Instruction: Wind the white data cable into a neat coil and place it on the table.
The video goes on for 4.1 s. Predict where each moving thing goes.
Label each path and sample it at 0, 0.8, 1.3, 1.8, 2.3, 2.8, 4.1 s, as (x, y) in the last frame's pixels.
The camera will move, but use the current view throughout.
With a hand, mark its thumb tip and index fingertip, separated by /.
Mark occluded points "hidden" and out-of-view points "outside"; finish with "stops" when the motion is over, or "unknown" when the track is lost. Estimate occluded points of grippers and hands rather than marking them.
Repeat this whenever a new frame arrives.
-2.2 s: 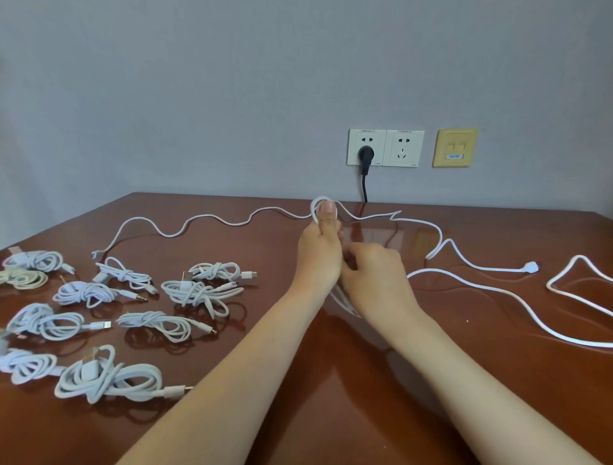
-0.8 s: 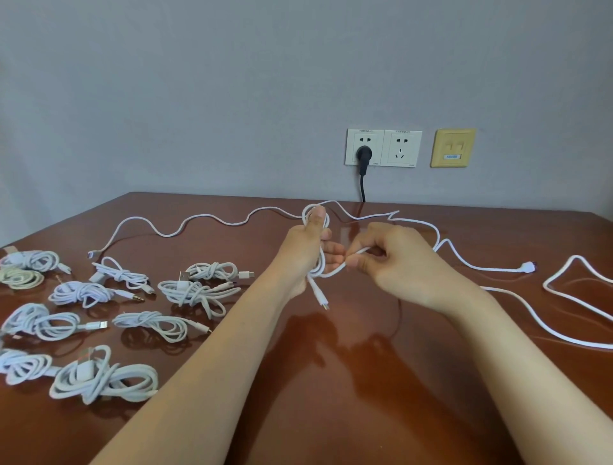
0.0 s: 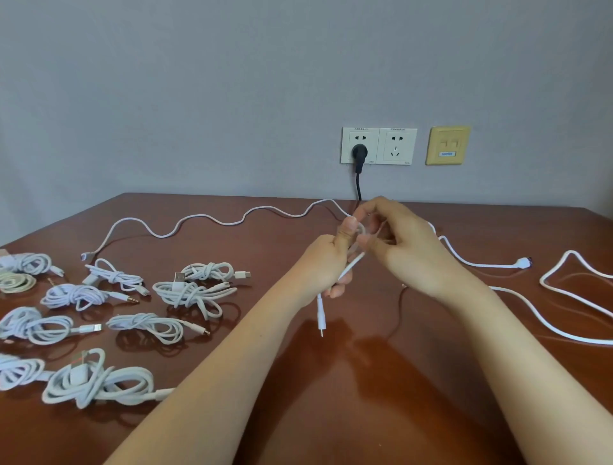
thick white data cable: (349, 264) (352, 263) (359, 259) (333, 233) (330, 228) (326, 243) (335, 264)
left hand: (357, 211)/(353, 266) (360, 210)/(363, 273) (386, 255)/(371, 285) (353, 219)/(359, 239) (347, 213)/(346, 237) (324, 200)/(334, 220) (358, 216)/(348, 263)
right hand: (358, 231)/(349, 223) (355, 243)/(362, 230) (380, 224)/(367, 228) (368, 228)/(362, 250) (348, 249)/(345, 272) (333, 255)/(326, 266) (341, 256)/(370, 245)

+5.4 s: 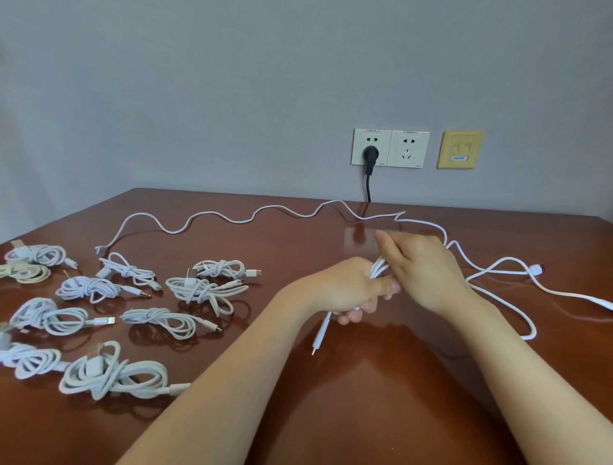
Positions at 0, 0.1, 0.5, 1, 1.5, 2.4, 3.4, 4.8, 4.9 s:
thick white data cable: (374, 272) (369, 266) (361, 259) (364, 247) (355, 236) (338, 248) (341, 264) (345, 234) (347, 234)
left hand: (400, 277)/(383, 295) (393, 269)/(376, 288) (388, 258)/(368, 279) (382, 234)/(377, 271) (374, 228)/(380, 248) (332, 205)/(351, 227) (365, 230)/(371, 258) (370, 228)/(359, 250) (371, 230)/(357, 252)
right hand: (375, 229)/(393, 264) (376, 230)/(390, 259) (386, 230)/(391, 255) (381, 221)/(386, 252) (363, 257)/(363, 285) (341, 259)/(336, 275) (345, 267)/(351, 266) (357, 250)/(351, 261) (358, 248)/(350, 258)

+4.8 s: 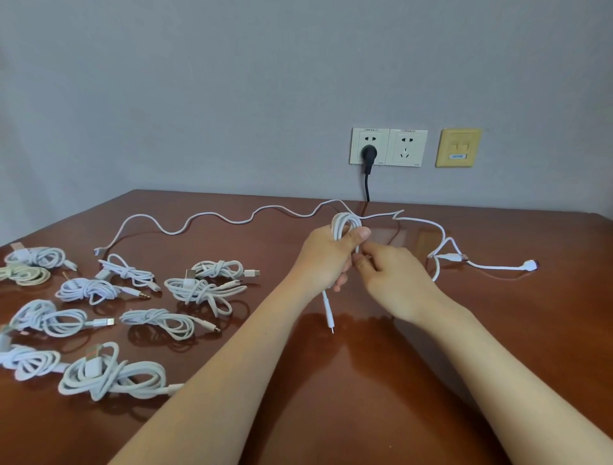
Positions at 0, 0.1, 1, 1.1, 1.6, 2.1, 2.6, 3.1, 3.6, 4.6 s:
thick white data cable: (343, 233) (345, 233) (333, 256) (335, 254) (335, 246) (304, 243) (300, 243) (303, 246) (336, 274) (339, 308)
left hand: (367, 227)/(356, 249) (368, 229)/(354, 251) (339, 215)/(348, 237) (337, 210)/(350, 229) (324, 199)/(340, 220) (286, 190)/(304, 206) (287, 191)/(301, 212) (318, 208)/(320, 231) (377, 232)/(356, 279) (367, 326)/(367, 315)
right hand: (355, 250)/(348, 260) (356, 248)/(348, 257) (341, 253)/(340, 261) (345, 249)/(344, 266) (341, 251)/(347, 283) (334, 262)/(333, 291) (323, 277)/(331, 290) (342, 329)/(346, 310) (345, 267)/(365, 247) (347, 245)/(360, 274)

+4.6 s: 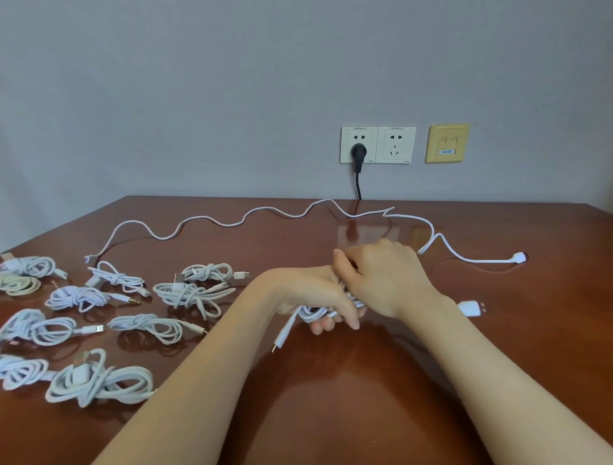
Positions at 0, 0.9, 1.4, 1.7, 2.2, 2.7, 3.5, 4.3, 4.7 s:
thick white data cable: (326, 307) (354, 277) (366, 269) (371, 275) (359, 277) (397, 275) (332, 222) (394, 264) (365, 213)
left hand: (354, 323)/(354, 312) (375, 294)/(365, 299) (368, 264)/(363, 280) (359, 268)/(355, 283) (341, 275)/(339, 290) (381, 276)/(391, 292) (320, 226)/(316, 222) (375, 265)/(375, 257) (352, 222)/(357, 204)
right hand: (332, 244)/(346, 272) (361, 222)/(379, 262) (380, 216)/(379, 238) (378, 229)/(394, 262) (371, 230)/(397, 253) (362, 218)/(380, 253) (339, 239)/(350, 253) (373, 236)/(377, 245) (365, 228)/(364, 229)

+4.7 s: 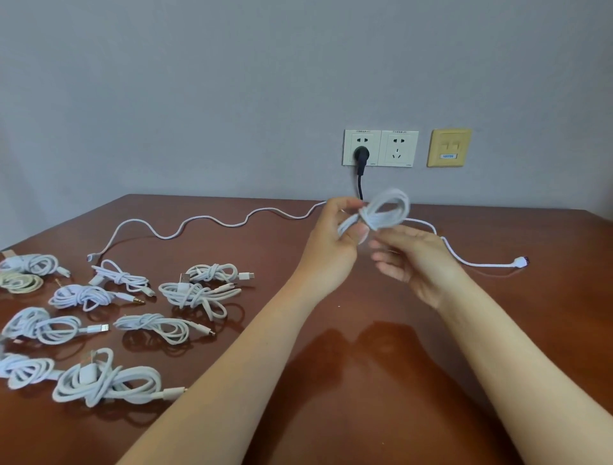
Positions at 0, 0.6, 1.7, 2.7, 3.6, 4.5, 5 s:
thick white data cable: (372, 216) (344, 211) (354, 237) (360, 251) (355, 259) (367, 262) (365, 257)
left hand: (359, 225)/(365, 207) (338, 222)/(350, 197) (358, 248)/(370, 228) (366, 238)/(372, 231) (351, 232)/(356, 233) (366, 237)/(374, 240) (368, 237)/(374, 235)
right hand: (372, 231)/(371, 232) (356, 233)/(352, 239) (363, 237)/(369, 258) (359, 234)/(351, 229) (359, 229)/(361, 229) (363, 239)/(357, 240) (357, 231)/(356, 241)

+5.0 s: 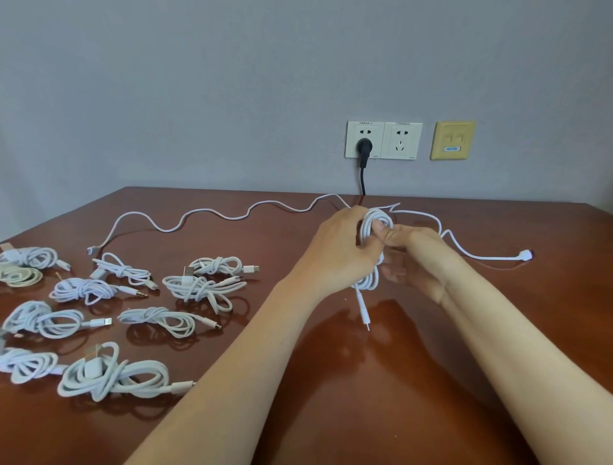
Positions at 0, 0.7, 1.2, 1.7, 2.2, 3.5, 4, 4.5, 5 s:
thick white data cable: (374, 249) (357, 250) (358, 248) (376, 253) (369, 269) (287, 272) (287, 272) (287, 272) hidden
thin wavy white data cable: (300, 211) (300, 211) (300, 211) (300, 211) (300, 211) (312, 212) (347, 202) (345, 217) (405, 228)
left hand: (376, 229)/(382, 227) (348, 220)/(356, 219) (358, 224)/(359, 222) (363, 231)/(369, 220) (361, 263)/(383, 229) (359, 255)/(368, 229) (364, 235)/(358, 212) (371, 238)/(366, 245) (468, 190)/(470, 193)
right hand: (364, 223)/(363, 233) (353, 235)/(343, 231) (356, 228)/(347, 232) (362, 232)/(358, 241) (361, 246)/(358, 254) (428, 262)/(451, 244) (434, 259)/(446, 230) (417, 257)/(445, 223) (384, 238)/(400, 224)

